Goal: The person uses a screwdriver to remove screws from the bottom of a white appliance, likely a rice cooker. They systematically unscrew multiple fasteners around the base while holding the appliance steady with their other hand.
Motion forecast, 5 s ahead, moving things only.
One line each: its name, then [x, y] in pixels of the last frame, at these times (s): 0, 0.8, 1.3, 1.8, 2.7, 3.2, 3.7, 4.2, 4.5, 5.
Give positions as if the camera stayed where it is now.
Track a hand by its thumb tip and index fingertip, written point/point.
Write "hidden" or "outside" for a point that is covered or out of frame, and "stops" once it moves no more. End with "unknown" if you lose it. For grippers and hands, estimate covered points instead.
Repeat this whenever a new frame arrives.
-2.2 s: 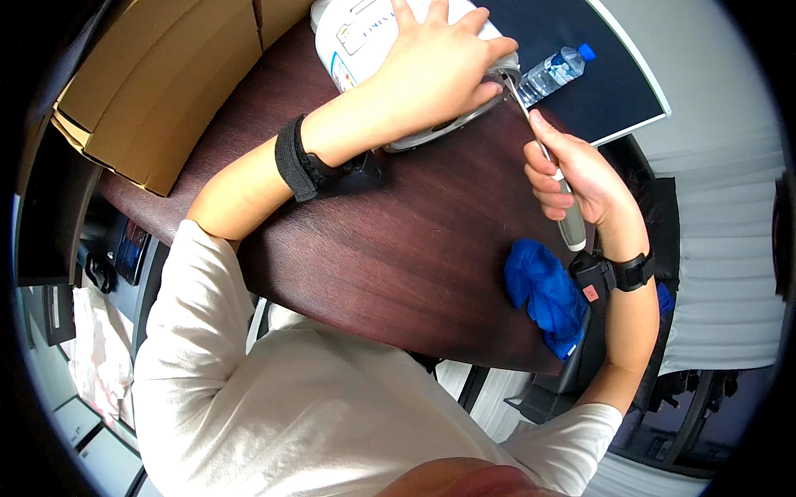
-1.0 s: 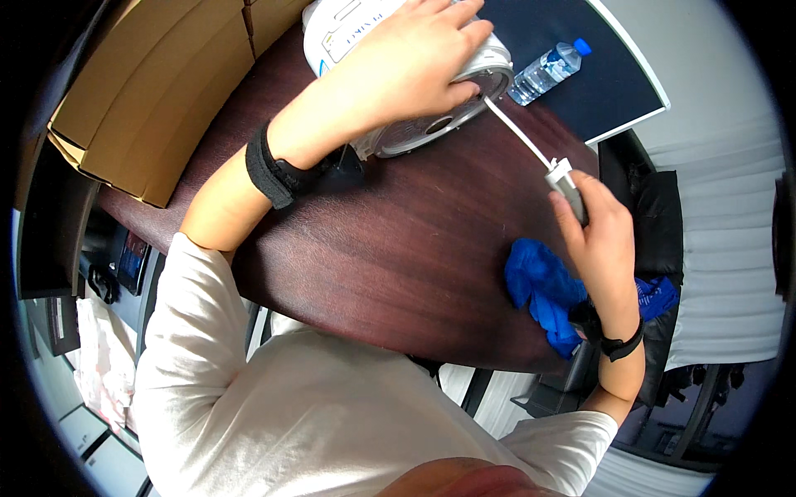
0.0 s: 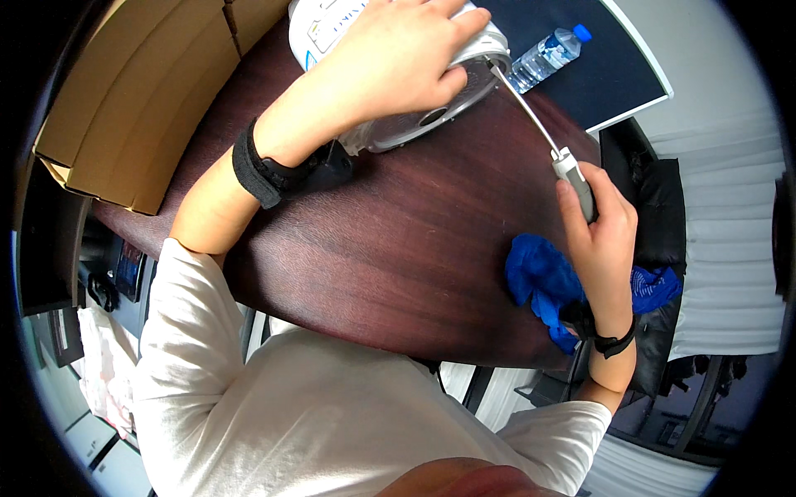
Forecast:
right hand: [561, 182]/[571, 169] [559, 183]/[568, 172] [558, 184]/[566, 172] [557, 183]/[568, 169] [549, 184]/[561, 165] [559, 179]/[554, 177] [555, 183]/[563, 178] [550, 185]/[571, 173] stops

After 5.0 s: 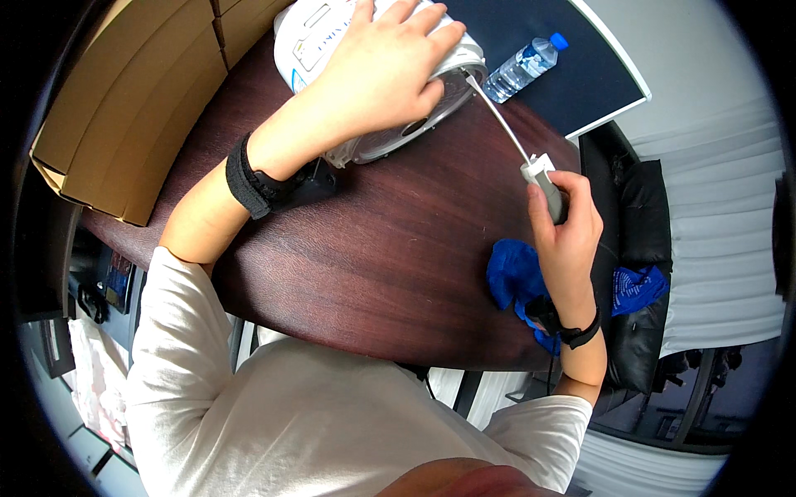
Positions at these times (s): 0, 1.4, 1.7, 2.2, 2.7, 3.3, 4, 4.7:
right hand: [531, 189]/[549, 178] [532, 185]/[532, 187] [535, 181]/[533, 185] [539, 180]/[536, 184] [542, 176]/[538, 183] [544, 176]/[539, 180] [546, 173]/[540, 180] [527, 191]/[538, 182]

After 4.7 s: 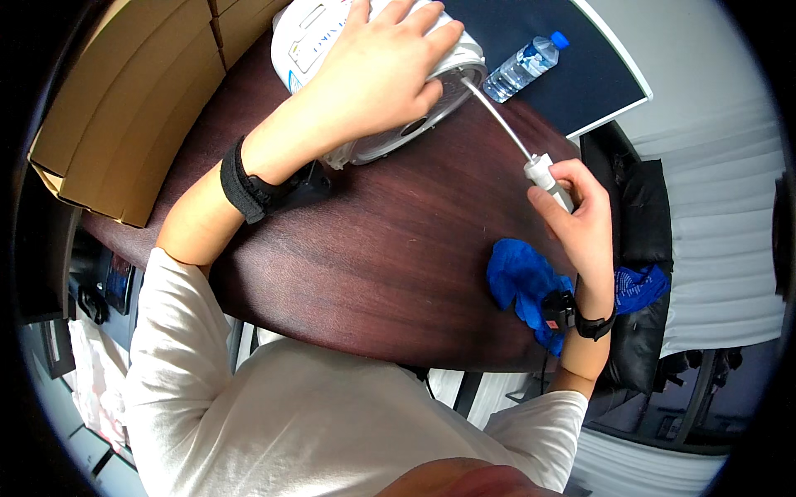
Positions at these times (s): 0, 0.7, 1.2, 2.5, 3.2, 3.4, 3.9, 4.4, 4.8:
right hand: [529, 193]/[539, 184] [530, 192]/[541, 184] [534, 179]/[545, 166] stops

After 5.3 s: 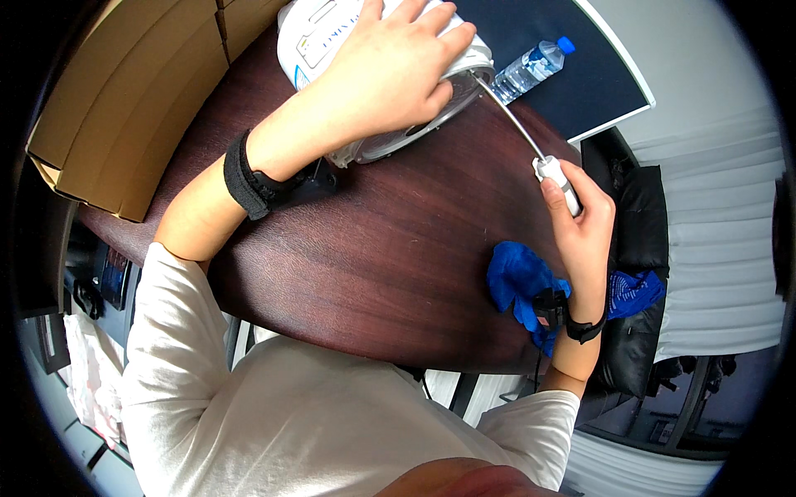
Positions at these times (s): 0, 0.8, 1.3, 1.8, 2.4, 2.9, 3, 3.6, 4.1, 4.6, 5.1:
right hand: [543, 180]/[553, 166] [546, 174]/[522, 186] [537, 172]/[551, 168] [527, 177]/[529, 179] [528, 184]/[539, 181] [526, 185]/[543, 179] [530, 184]/[533, 185] [533, 180]/[535, 179] [533, 186]/[532, 186] [536, 180]/[530, 190] [538, 181]/[531, 186]

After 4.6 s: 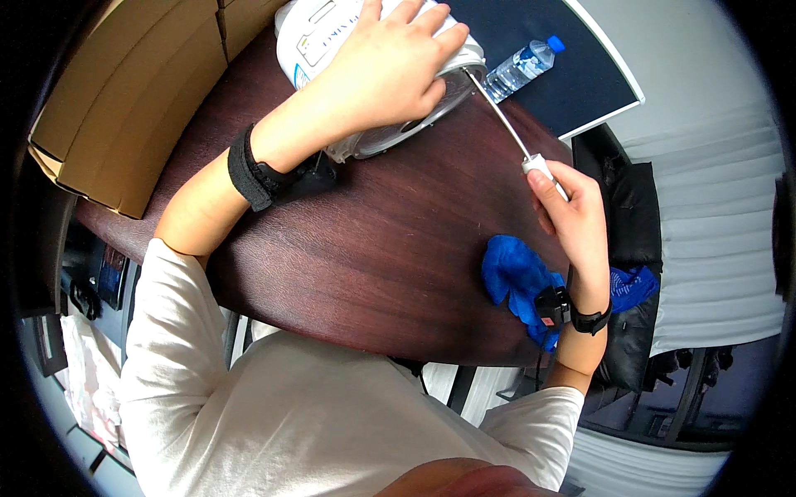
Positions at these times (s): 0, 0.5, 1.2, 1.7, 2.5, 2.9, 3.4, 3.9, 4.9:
right hand: [529, 173]/[523, 184] [531, 174]/[524, 179] [535, 169]/[523, 181] [535, 166]/[518, 175] [526, 168]/[513, 186] [521, 171]/[514, 182] [517, 176]/[539, 168] [536, 160]/[522, 181] [523, 170]/[539, 160]

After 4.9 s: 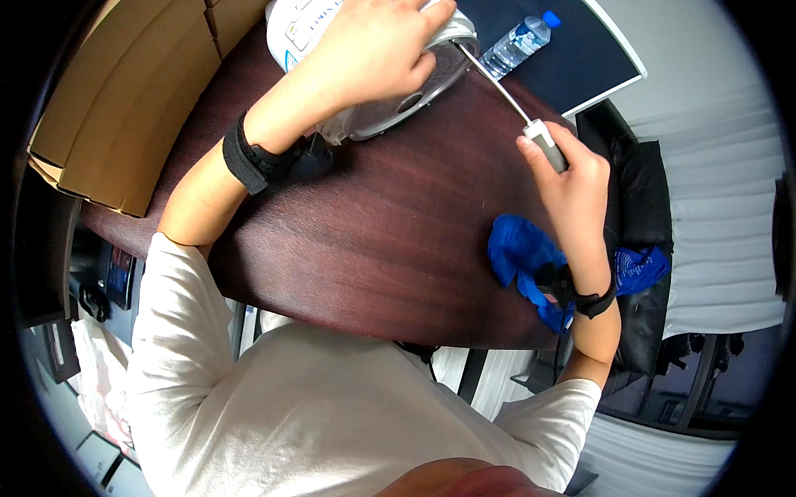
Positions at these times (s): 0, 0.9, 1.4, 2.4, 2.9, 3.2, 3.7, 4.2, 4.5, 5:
right hand: [521, 141]/[537, 131] [522, 150]/[539, 130] [522, 136]/[510, 159] [517, 149]/[522, 144] [518, 147]/[523, 144] [520, 146]/[524, 143] [519, 146]/[525, 141] [523, 139]/[524, 138] [518, 142]/[524, 142] [530, 133]/[538, 128]

